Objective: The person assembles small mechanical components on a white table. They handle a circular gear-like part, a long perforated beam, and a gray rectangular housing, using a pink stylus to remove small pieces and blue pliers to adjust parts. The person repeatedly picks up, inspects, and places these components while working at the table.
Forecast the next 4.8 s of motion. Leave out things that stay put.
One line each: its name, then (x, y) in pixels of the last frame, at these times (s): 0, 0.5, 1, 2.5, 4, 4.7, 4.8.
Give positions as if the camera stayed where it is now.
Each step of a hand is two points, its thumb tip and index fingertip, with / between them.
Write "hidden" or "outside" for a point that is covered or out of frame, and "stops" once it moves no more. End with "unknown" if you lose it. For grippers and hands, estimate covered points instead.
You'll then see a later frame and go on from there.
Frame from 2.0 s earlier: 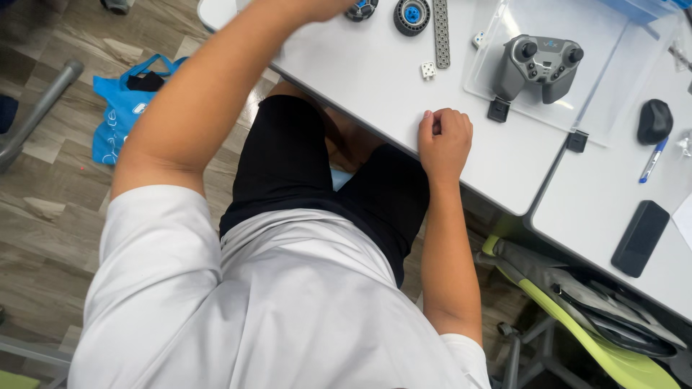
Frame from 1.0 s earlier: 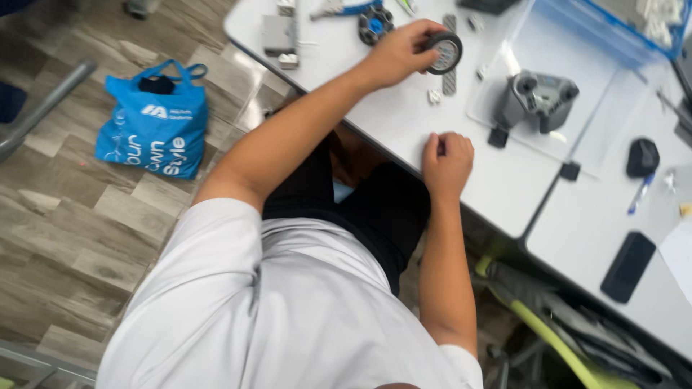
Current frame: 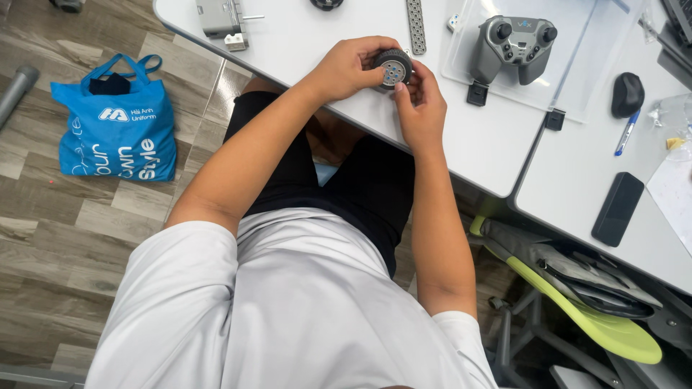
left hand: (391, 76)/(402, 51) (390, 84)/(403, 60) (390, 87)/(403, 63) (381, 61)/(391, 62) (386, 81)/(407, 56) (389, 79)/(397, 61) (390, 77)/(395, 61)
right hand: (401, 86)/(412, 66) (398, 86)/(409, 78) (396, 86)/(409, 81) (388, 88)/(401, 64) (409, 74)/(410, 60) (405, 75)/(405, 62) (401, 78)/(401, 67)

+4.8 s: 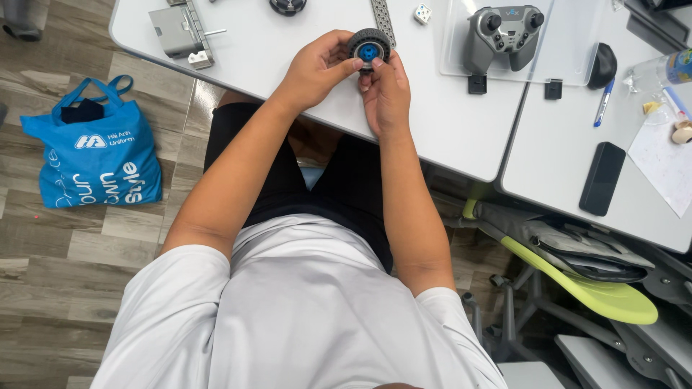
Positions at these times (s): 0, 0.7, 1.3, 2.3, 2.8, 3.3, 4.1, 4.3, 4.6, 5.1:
black tire wheel with gray hub: (369, 50) (355, 59) (364, 53) (355, 51) (354, 53) (332, 69) (325, 36) (335, 44) (344, 43) (344, 44)
left hand: (363, 64)/(366, 46) (348, 54)/(359, 34) (363, 54)/(373, 23) (357, 60)/(366, 28) (348, 67)/(359, 34) (321, 77)/(331, 48) (321, 48)/(320, 15) (334, 50)/(331, 31) (338, 51)/(339, 30) (346, 76)/(345, 16)
right hand: (377, 61)/(375, 49) (364, 81)/(375, 50) (369, 55)/(377, 36) (359, 59)/(366, 42) (351, 63)/(358, 47) (334, 76)/(343, 59) (371, 194)/(371, 177) (375, 195)/(374, 179) (386, 198)/(386, 185) (396, 113)/(412, 83)

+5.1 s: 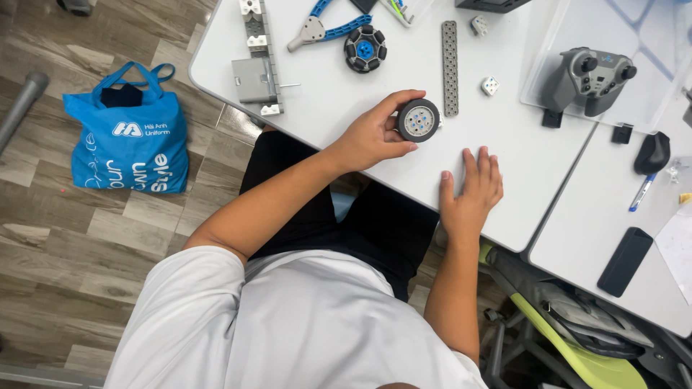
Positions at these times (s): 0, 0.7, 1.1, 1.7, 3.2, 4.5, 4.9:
black tire wheel with gray hub: (417, 120) (400, 87) (397, 73) (398, 106) (489, 180) (455, 90) (480, 72)
left hand: (414, 150)/(422, 94) (408, 115)/(401, 63) (402, 97)/(391, 53) (405, 129)/(395, 85) (505, 165)/(479, 171) (437, 66)/(473, 80) (467, 50)/(500, 58)
right hand: (446, 177)/(466, 152) (440, 76)/(461, 61) (448, 63)/(461, 54) (455, 55)/(470, 37) (660, 240)/(664, 239) (463, 125)/(464, 127) (563, 128)/(564, 113)

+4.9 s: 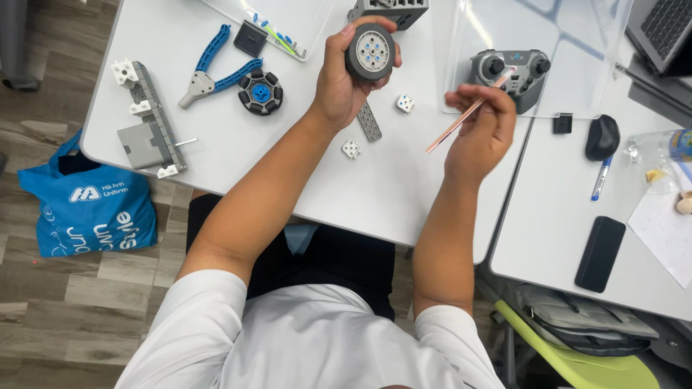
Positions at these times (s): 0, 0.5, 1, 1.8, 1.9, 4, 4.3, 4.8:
black tire wheel with gray hub: (371, 52) (398, 78) (400, 84) (401, 76) (401, 74) (345, 77) (317, 93) (351, 118)
pink striped pencil stylus: (470, 110) (475, 98) (474, 99) (491, 97) (500, 98) (429, 186) (431, 186) (425, 193)
left hand: (345, 28)/(391, 31) (385, 43)/(419, 64) (390, 49)/(420, 71) (383, 41)/(421, 62) (380, 37)/(422, 59) (323, 57)/(331, 63) (285, 70)/(317, 84) (310, 100)/(366, 107)
right hand: (486, 102)/(485, 83) (443, 92)/(430, 84) (438, 86)/(430, 83) (454, 86)/(444, 80) (468, 88)/(454, 81) (411, 166)/(400, 163) (410, 165)/(403, 159) (403, 170)/(403, 158)

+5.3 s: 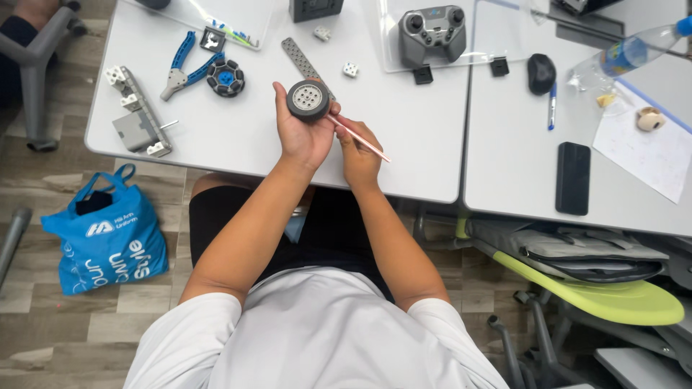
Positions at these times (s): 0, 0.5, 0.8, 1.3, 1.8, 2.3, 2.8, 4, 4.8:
black tire wheel with gray hub: (308, 99) (275, 94) (304, 97) (345, 148) (392, 131) (414, 118) (410, 125) (394, 121) (394, 121)
pink striped pencil stylus: (357, 136) (501, 145) (509, 151) (500, 144) stops
gray rectangular motor housing: (133, 131) (133, 131) (133, 131) (133, 131) (133, 131) (133, 131) (135, 132) (188, 156) (290, 170)
perforated beam assembly with white connectors: (142, 109) (142, 109) (142, 109) (142, 109) (142, 109) (142, 109) (152, 123) (182, 128) (309, 143)
left hand: (273, 81)/(316, 82) (235, 81)/(287, 72) (276, 84)/(315, 86) (354, 172)/(356, 133) (294, 122)/(281, 98) (288, 121)/(277, 102) (131, 128)/(103, 122) (193, 165)/(165, 137) (296, 167)/(281, 157)
right hand: (339, 127)/(340, 116) (505, 150)/(497, 131) (522, 155)/(518, 133) (360, 148)/(365, 123) (379, 148)/(406, 111) (403, 129)/(428, 110) (402, 135)/(423, 106) (363, 132)/(368, 116) (315, 134)/(310, 134)

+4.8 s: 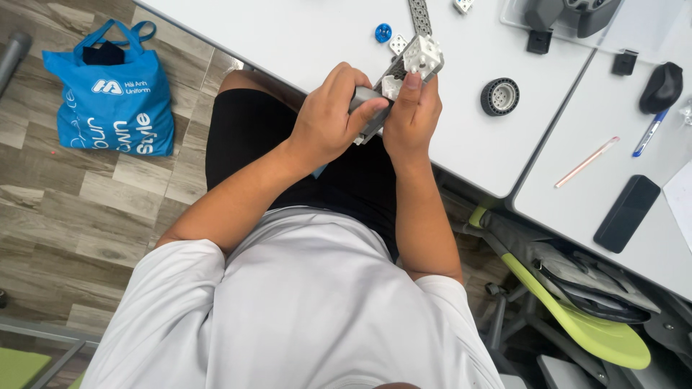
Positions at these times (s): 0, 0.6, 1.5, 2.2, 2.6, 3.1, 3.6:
gray rectangular motor housing: (368, 108) (401, 138) (408, 126) (420, 124) (407, 48) (386, 80) (395, 102)
perforated beam assembly with white connectors: (401, 84) (419, 165) (440, 102) (444, 101) (499, 80) (454, 85) (465, 80)
left hand: (386, 109)/(365, 89) (390, 160)/(397, 157) (398, 127)/(395, 102) (432, 123)/(405, 117) (391, 26)/(394, 43) (369, 36)/(386, 76) (388, 67)/(387, 97)
right hand: (416, 77)/(399, 74) (400, 191)/(424, 181) (445, 153)/(459, 93) (456, 94)/(434, 96) (522, 66)/(493, 86) (470, 55)/(486, 50) (406, 113)/(413, 109)

